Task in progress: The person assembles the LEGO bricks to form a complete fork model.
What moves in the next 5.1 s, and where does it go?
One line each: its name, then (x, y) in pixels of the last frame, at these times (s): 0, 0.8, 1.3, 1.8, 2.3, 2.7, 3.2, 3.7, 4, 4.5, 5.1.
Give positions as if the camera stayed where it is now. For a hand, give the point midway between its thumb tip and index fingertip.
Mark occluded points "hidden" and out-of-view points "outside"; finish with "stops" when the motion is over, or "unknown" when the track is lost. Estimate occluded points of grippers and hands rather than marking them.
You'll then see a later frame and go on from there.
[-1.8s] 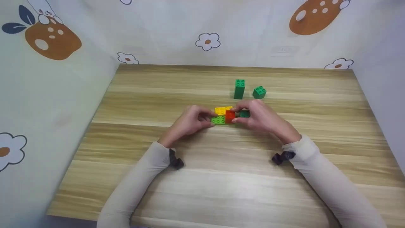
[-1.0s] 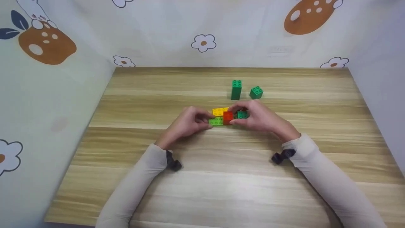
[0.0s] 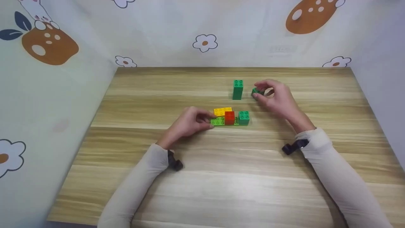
small green square brick: (256, 92) (257, 93) (257, 93) (257, 92) (257, 90) (257, 85) (252, 82) (240, 90) (235, 94) (224, 103) (215, 118)
right hand: (252, 92) (255, 92) (256, 92) (257, 92) (257, 88) (256, 84) (252, 81) (240, 89) (234, 94) (223, 104) (213, 117)

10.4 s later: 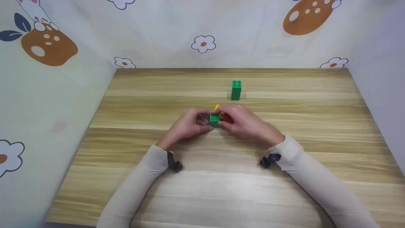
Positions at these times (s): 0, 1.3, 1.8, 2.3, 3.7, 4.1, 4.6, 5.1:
small green square brick: (215, 120) (214, 119) (214, 119) (213, 120) (209, 107) (209, 110) (209, 114) (209, 115)
lime plate with red and green bricks: (228, 119) (229, 119) (229, 120) (227, 123) (224, 109) (223, 111) (223, 115) (223, 116)
flat yellow plate: (218, 107) (218, 107) (218, 107) (222, 110) (223, 120) stops
left hand: (210, 125) (212, 124) (212, 124) (210, 125) (205, 114) (205, 117) (205, 121) (206, 121)
right hand: (213, 121) (227, 105) (230, 108) (229, 112) (231, 117) (236, 115) (237, 120) (236, 120)

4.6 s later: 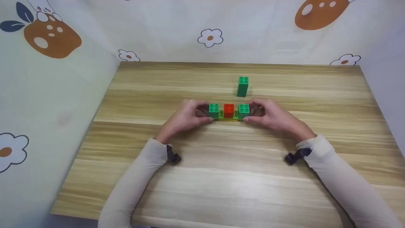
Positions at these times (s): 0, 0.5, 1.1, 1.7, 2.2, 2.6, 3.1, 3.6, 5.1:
small green square brick: (214, 110) (214, 111) (215, 111) (215, 111) (217, 108) (215, 104) (215, 98) (215, 91) (219, 92)
lime plate with red and green bricks: (229, 112) (229, 113) (229, 113) (229, 113) (232, 110) (231, 105) (231, 99) (231, 92) (236, 93)
flat yellow plate: (228, 120) (229, 120) (229, 120) (229, 120) (230, 117) (231, 113) (231, 107) (231, 101) (235, 102)
tall green brick stack: (242, 87) (242, 87) (242, 87) (242, 87) (242, 87) (242, 87) (243, 85) (238, 102) (232, 113)
left hand: (210, 117) (211, 118) (212, 118) (212, 119) (213, 113) (212, 111) (213, 105) (212, 99) (215, 99)
right hand: (242, 118) (242, 117) (241, 119) (242, 118) (245, 116) (251, 98) (248, 92) (239, 100) (249, 98)

